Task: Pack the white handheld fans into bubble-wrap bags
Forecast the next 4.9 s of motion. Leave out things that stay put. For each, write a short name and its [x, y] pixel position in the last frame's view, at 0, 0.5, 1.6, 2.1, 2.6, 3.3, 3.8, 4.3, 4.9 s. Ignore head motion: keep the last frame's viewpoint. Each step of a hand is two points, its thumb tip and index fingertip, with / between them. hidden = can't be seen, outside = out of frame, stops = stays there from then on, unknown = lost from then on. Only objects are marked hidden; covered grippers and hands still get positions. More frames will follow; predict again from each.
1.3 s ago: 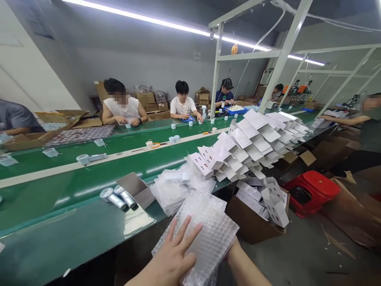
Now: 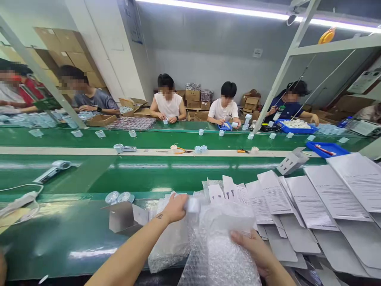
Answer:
stack of bubble-wrap bags: [219, 250] [179, 236] [186, 235] stops
fan in a bubble-wrap bag: [189, 205] [184, 202] hidden [174, 218] stops
white handheld fan: [113, 199] [113, 199] [113, 199] [113, 199] [93, 222] outside outside outside outside
single bubble-wrap bag: hidden hidden [137, 269] outside outside hidden hidden outside outside
left hand: [180, 211]/[188, 202] [170, 216]/[177, 205] outside [80, 247]/[87, 253] [100, 218]/[100, 220] outside outside outside outside
right hand: [234, 235]/[226, 223] [190, 210]/[196, 198] [160, 234]/[178, 216] outside outside outside outside outside outside

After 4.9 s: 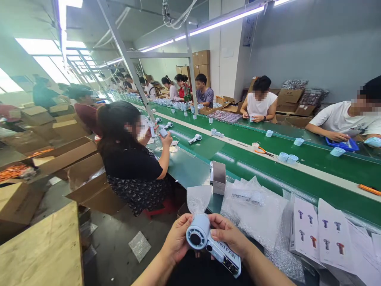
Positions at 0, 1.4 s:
white handheld fan: [210, 241] [225, 253]
single bubble-wrap bag: [199, 200] [203, 225]
left hand: [195, 217]/[196, 223] [208, 249]/[208, 249]
right hand: [212, 235]/[204, 222] [226, 243]/[234, 245]

